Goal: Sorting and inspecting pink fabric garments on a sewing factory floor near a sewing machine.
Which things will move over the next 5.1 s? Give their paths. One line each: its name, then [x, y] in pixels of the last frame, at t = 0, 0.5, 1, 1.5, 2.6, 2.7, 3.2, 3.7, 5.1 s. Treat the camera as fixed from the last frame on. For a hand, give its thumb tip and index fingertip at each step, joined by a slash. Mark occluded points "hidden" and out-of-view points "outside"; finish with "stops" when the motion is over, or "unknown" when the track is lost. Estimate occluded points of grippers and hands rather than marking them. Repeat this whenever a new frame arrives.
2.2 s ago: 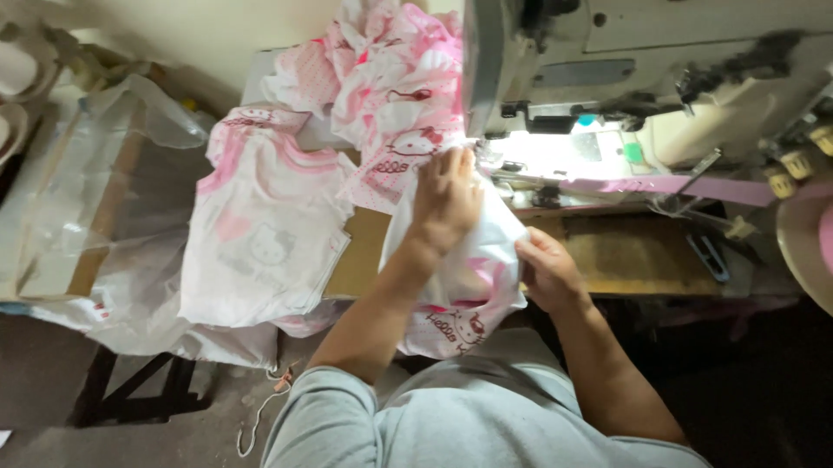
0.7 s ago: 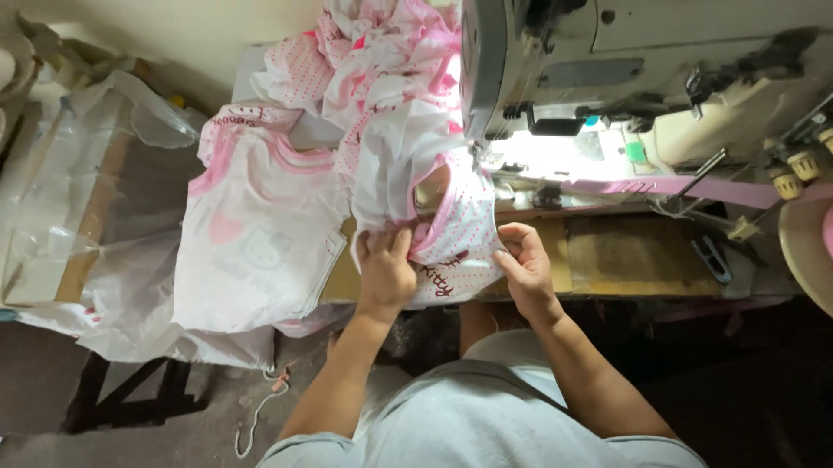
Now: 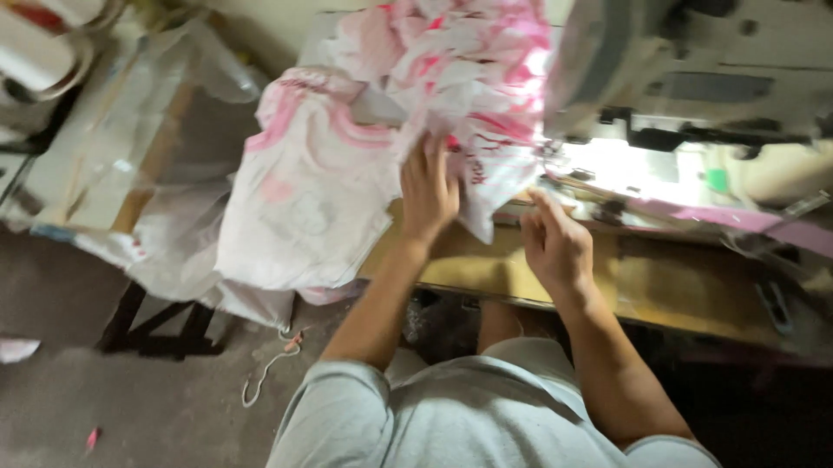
white and pink printed shirt: [312, 195] [301, 193] [299, 195] [489, 255] [488, 232] [492, 224] [479, 225] [482, 176] [450, 148]
left hand: [451, 170]/[448, 133] [346, 254]/[342, 249] [264, 227]/[262, 237] [528, 214]/[534, 180] [483, 164]/[473, 158] [494, 141]/[469, 134] [474, 261]/[485, 245] [458, 139]/[468, 127] [347, 217]/[337, 190]
right hand: [522, 219]/[523, 196] [391, 213]/[380, 202] [406, 223]/[394, 193] [559, 274]/[556, 257] [540, 281]/[535, 286] [542, 268]/[537, 271] [553, 254]/[568, 217] [553, 206]/[545, 188] [531, 255]/[528, 249]

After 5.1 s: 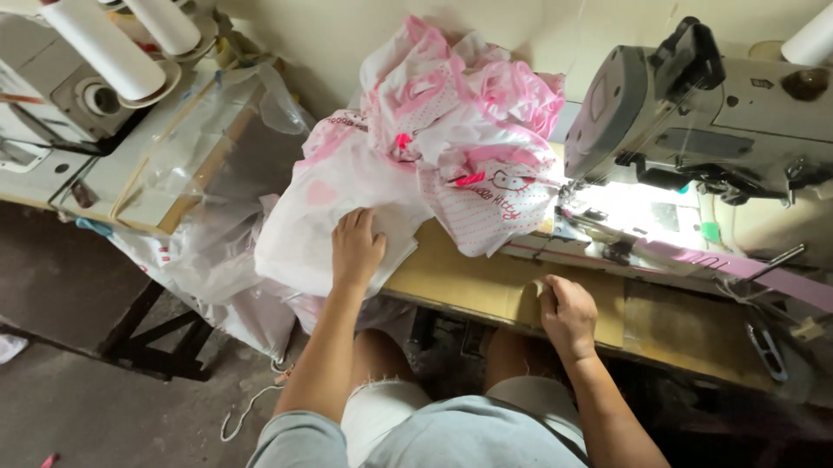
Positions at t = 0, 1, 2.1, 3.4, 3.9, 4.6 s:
left hand: [381, 236]/[375, 212] [408, 273]/[411, 259] [530, 375]/[540, 350] [537, 377]/[547, 352] stops
right hand: [547, 285]/[545, 279] [489, 285]/[484, 272] [416, 262]/[410, 259] [422, 263]/[413, 263] stops

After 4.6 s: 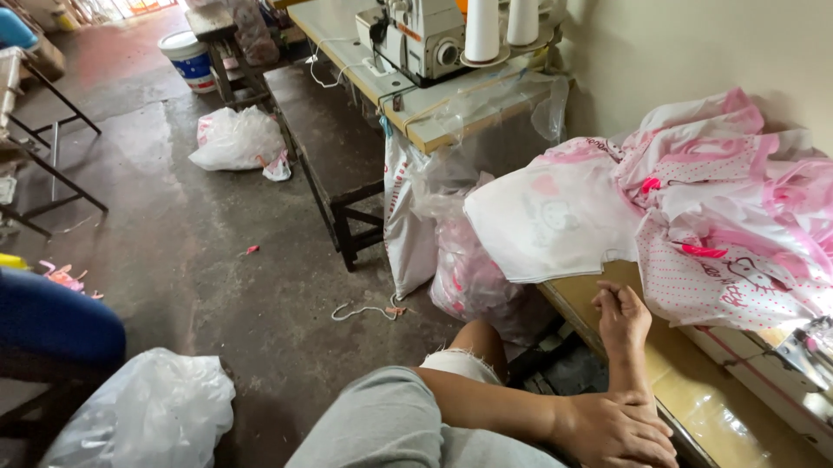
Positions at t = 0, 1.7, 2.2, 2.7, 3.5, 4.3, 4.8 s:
white and pink printed shirt: [725, 263] [725, 263] [725, 263] [725, 263] [767, 271] [791, 256] [791, 256]
left hand: [644, 466]/[671, 461] outside/[697, 464] outside outside [615, 278]/[642, 269] [571, 262]/[571, 267] [546, 241]/[540, 232]
right hand: [606, 292]/[599, 286] [612, 305]/[602, 298] [615, 310]/[606, 303] [611, 304]/[602, 298] [690, 247]/[724, 237] [635, 266]/[644, 249] [635, 251]/[638, 228]

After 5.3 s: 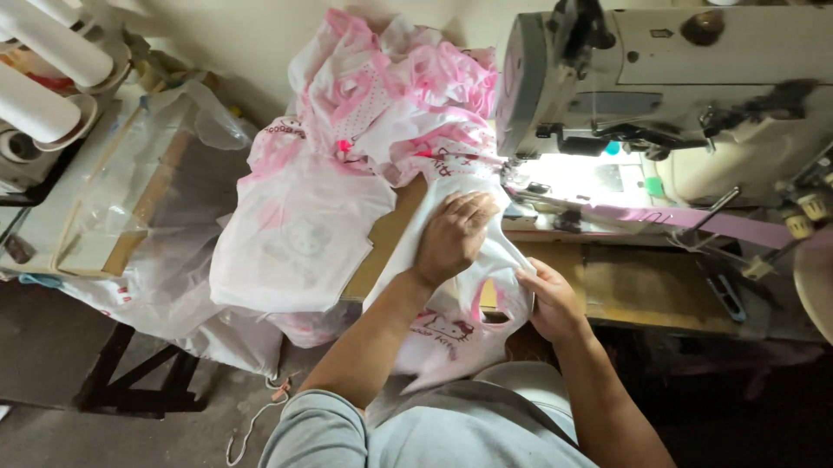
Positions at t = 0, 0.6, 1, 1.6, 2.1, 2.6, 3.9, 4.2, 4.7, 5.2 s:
white and pink printed shirt: [456, 279] [478, 272] [476, 259] [470, 227] [459, 222] [457, 178] [445, 148] stops
white and pink printed shirt: [297, 237] [297, 237] [297, 237] [297, 237] [297, 237] [297, 237] [277, 232] [273, 233] [440, 279] [468, 254]
left hand: [486, 224]/[500, 205] [507, 220]/[506, 191] [471, 242]/[479, 227] [463, 165]/[446, 150] [451, 281]/[467, 250] [443, 165]/[450, 143] [333, 265]/[338, 268] [277, 278]/[284, 277] [479, 234]/[492, 203] [497, 224]/[499, 186]
right hand: [515, 271]/[510, 267] [541, 280]/[539, 281] [533, 277]/[534, 282] [512, 274]/[512, 282] [518, 277]/[525, 243] [505, 214]/[503, 203] [371, 236]/[362, 220] [357, 207]/[350, 195] [515, 268]/[510, 254] [532, 265]/[529, 258]

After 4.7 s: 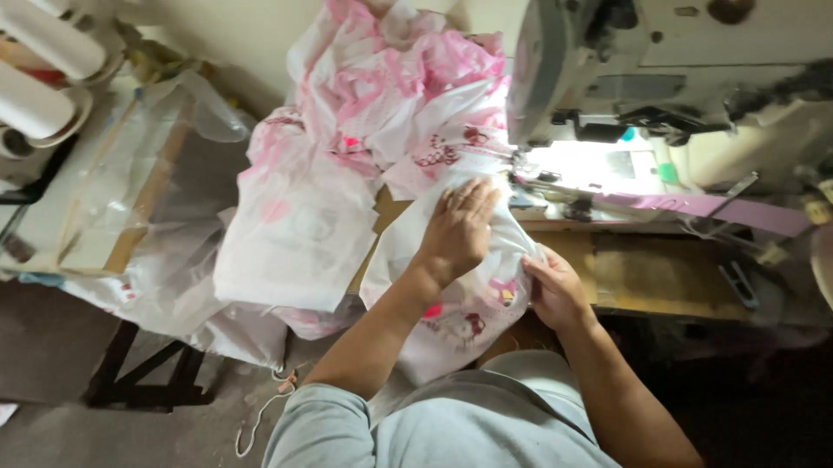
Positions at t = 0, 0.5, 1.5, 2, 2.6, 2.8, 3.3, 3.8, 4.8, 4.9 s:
white and pink printed shirt: [449, 273] [471, 252] [469, 219] [466, 200] [452, 144] [448, 130] [450, 138] stops
white and pink printed shirt: [297, 237] [297, 237] [297, 237] [297, 237] [297, 237] [297, 237] [297, 237] [227, 243] [482, 262] [487, 256]
left hand: [485, 226]/[498, 194] [505, 215]/[505, 177] [472, 265]/[469, 222] [431, 188]/[446, 153] [422, 120]/[421, 106] [399, 82]/[393, 30] [358, 270]/[352, 256] [339, 271]/[341, 264] [503, 221]/[503, 186] [507, 213]/[502, 177]
right hand: [522, 260]/[516, 245] [539, 256]/[536, 249] [520, 270]/[517, 258] [522, 211]/[513, 202] [505, 260]/[499, 249] [509, 259]/[502, 249] [495, 258]/[491, 252] [351, 238]/[348, 204] [547, 278]/[541, 268] [547, 272]/[542, 264]

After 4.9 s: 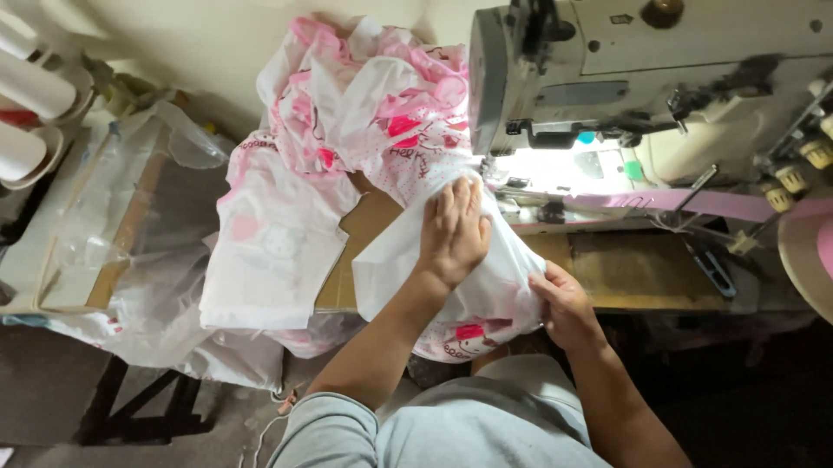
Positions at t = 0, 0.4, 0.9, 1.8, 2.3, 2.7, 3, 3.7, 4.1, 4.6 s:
white and pink printed shirt: [453, 266] [459, 257] [445, 228] [424, 231] [424, 180] [434, 172] [416, 123] [421, 135] stops
white and pink printed shirt: [273, 241] [273, 241] [273, 241] [273, 241] [273, 241] [273, 241] [273, 241] [267, 240] [270, 213] [433, 268]
left hand: [485, 218]/[478, 182] [425, 257]/[420, 244] [406, 156]/[401, 142] [423, 272]/[424, 232] [401, 153]/[401, 138] [398, 149]/[379, 116] [331, 70]/[327, 46] [312, 277]/[318, 281] [220, 236]/[210, 234] [466, 224]/[475, 193]
right hand: [529, 273]/[524, 266] [517, 286]/[513, 288] [498, 283]/[493, 288] [504, 265]/[506, 239] [492, 216]/[483, 202] [487, 273]/[478, 264] [490, 273]/[484, 268] [349, 260]/[339, 235] [346, 222]/[336, 202] [519, 278]/[511, 264]

